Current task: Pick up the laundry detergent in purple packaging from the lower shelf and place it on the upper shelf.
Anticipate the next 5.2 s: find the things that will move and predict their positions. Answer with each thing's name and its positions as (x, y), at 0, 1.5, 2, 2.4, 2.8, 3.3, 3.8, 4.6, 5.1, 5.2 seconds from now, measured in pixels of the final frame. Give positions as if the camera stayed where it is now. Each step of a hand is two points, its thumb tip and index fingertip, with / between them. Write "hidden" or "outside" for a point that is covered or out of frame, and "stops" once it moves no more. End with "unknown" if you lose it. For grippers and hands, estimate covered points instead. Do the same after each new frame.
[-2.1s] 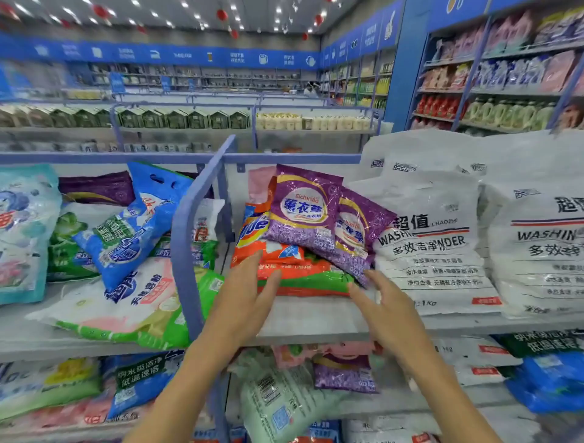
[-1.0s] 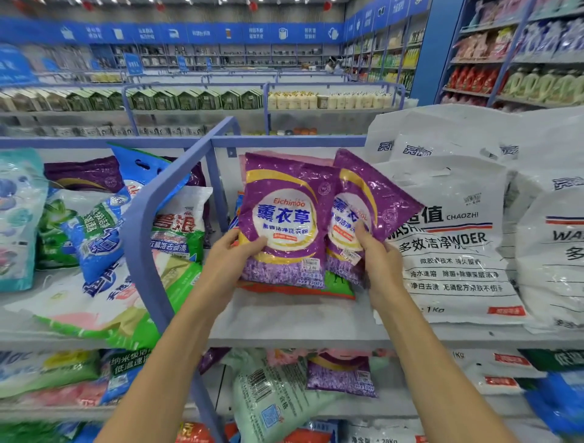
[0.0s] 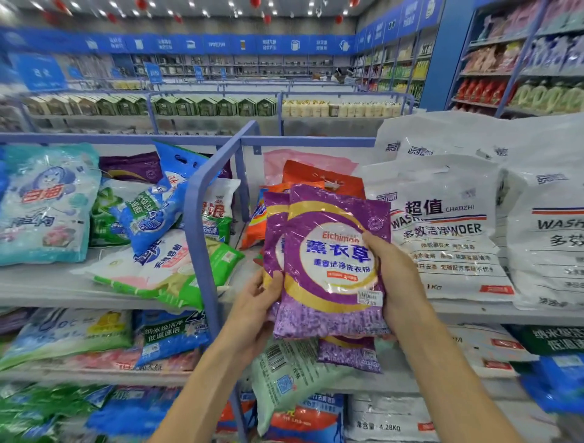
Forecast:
purple lavender detergent bag: (276, 242) outside outside outside outside outside (1, 212) stops
purple lavender detergent bag: (334, 260) (26, 373) (39, 284) (79, 230) (92, 237) (94, 243) (79, 235) (87, 222) stops
orange Tide detergent bag: (256, 219) (256, 219) (256, 219) (256, 219) (256, 219) (256, 219) (256, 219) (256, 219) (256, 219) (285, 210)
left hand: (286, 274)/(291, 267) outside outside outside/(2, 228) (26, 236)/outside (20, 245)/outside (46, 262)/(46, 241) (245, 304)/(249, 265) (279, 212)/(257, 211) (282, 211)/(255, 215)
right hand: (359, 236)/(350, 239) (1, 367)/(20, 351) (29, 267)/(33, 258) (54, 212)/(66, 208) (71, 214)/(91, 215) (68, 224)/(88, 221) (92, 258)/(121, 242) (273, 301)/(304, 285) (325, 233)/(343, 237) (326, 227)/(340, 232)

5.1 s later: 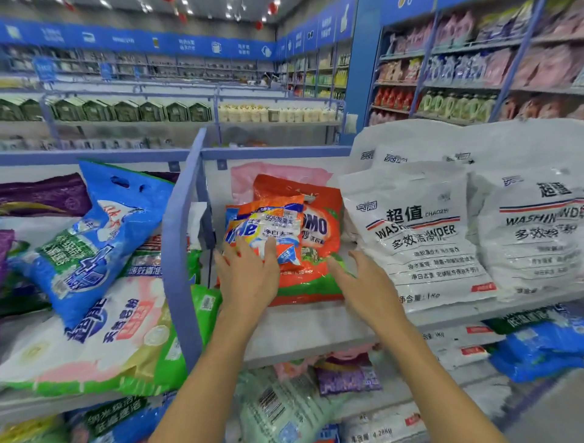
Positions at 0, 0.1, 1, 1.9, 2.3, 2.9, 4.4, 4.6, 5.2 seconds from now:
orange Tide detergent bag: (266, 233) (267, 233) (304, 245) (349, 318) outside hidden hidden hidden hidden
red and green OMO detergent bag: (312, 236) (312, 236) (304, 195) (312, 218) outside hidden hidden hidden hidden
left hand: (267, 239)/(234, 238) (267, 235)/(230, 242) (302, 226)/(282, 250) (324, 313)/(299, 307) unknown
right hand: (328, 258)/(342, 257) (324, 249)/(335, 251) (324, 254)/(319, 243) (399, 285)/(378, 264) outside unknown

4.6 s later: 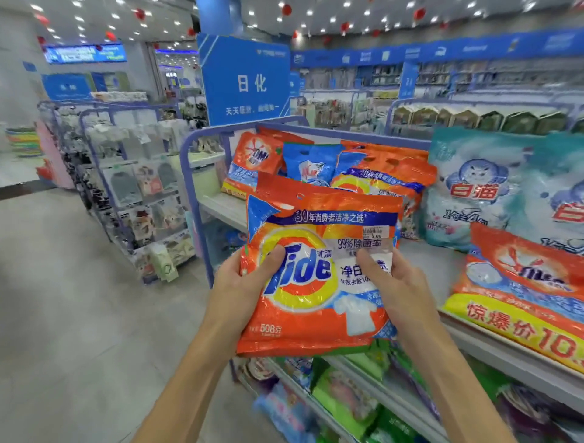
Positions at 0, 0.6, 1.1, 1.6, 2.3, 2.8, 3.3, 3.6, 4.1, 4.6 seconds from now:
orange Tide detergent bag: (319, 274) (395, 233) (401, 249) (433, 260) stops
red and green OMO detergent bag: (306, 192) (389, 159) (388, 176) (374, 192) (369, 200) (369, 200) (369, 200) (369, 200) (369, 200) hidden
left hand: (283, 248)/(279, 251) (362, 190)/(357, 188) (364, 206)/(348, 194) (377, 213)/(342, 195) (368, 228)/(336, 199) (319, 259)/(309, 236) (289, 256)/(289, 238) (305, 288)/(311, 271) outside/(446, 420) unknown
right hand: (362, 251)/(356, 243) (408, 212)/(406, 203) (411, 228)/(417, 228) (463, 241)/(458, 247) (401, 260)/(424, 253) (374, 280)/(402, 264) (336, 282)/(361, 262) (343, 317)/(375, 307) outside unknown

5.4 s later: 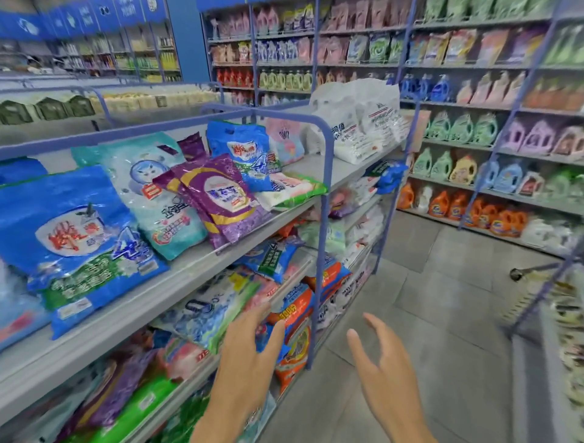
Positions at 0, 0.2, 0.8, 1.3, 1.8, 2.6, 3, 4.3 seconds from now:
left hand: (282, 320)/(274, 301) (312, 275)/(303, 262) (335, 224)/(323, 219) (346, 220)/(334, 220) (371, 227)/(357, 228) (369, 229)/(354, 230) (358, 218)/(345, 217) (334, 218)/(323, 204)
right hand: (351, 331)/(361, 310) (367, 280)/(372, 265) (363, 216)/(360, 210) (364, 209)/(359, 204) (380, 215)/(371, 212) (375, 223)/(370, 219) (371, 214)/(364, 213) (345, 206)/(343, 212)

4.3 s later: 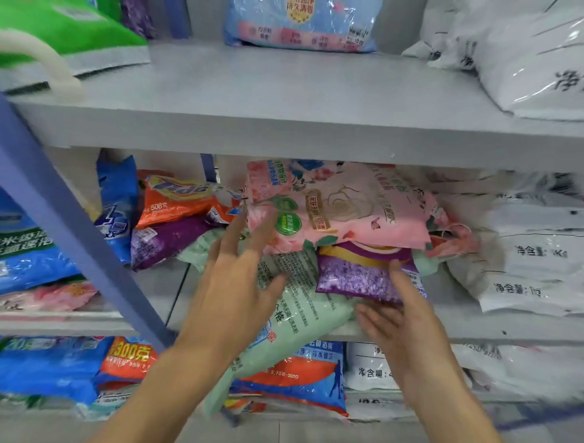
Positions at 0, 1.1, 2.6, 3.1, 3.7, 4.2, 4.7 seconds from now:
purple lavender detergent bag: (368, 269) (370, 357) hidden outside hidden hidden hidden
left hand: (290, 273)/(274, 205) outside/(329, 339) unknown
right hand: (385, 266)/(373, 279) outside/(401, 417) unknown

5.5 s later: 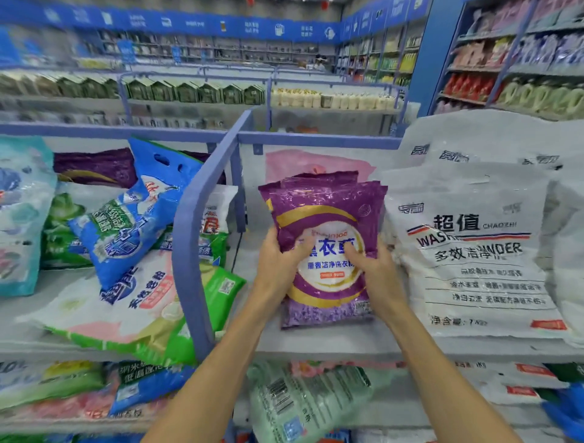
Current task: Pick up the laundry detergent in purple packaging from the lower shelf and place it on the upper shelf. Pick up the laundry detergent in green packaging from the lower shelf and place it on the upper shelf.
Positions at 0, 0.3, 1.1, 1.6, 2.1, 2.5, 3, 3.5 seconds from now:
purple lavender detergent bag: (272, 203) (283, 188) (274, 217) (274, 217) (274, 217) (274, 217) (274, 217) hidden
purple lavender detergent bag: (315, 185) (317, 191) (304, 205) (304, 205) (304, 205) (304, 205) (304, 205) hidden
green and white soap powder bag: (141, 306) (141, 306) (141, 306) (141, 306) (133, 306) (42, 320) outside outside
left hand: (313, 240)/(303, 224) (314, 248)/(297, 239) (292, 331)/(274, 299) (104, 397)/(111, 371) (113, 314)/(115, 322) (14, 278)/(13, 286) outside outside
right hand: (345, 248)/(347, 231) (340, 244)/(342, 233) (328, 329)/(344, 291) (188, 426)/(209, 380) (147, 442)/(174, 398) (134, 391)/(151, 367) outside outside

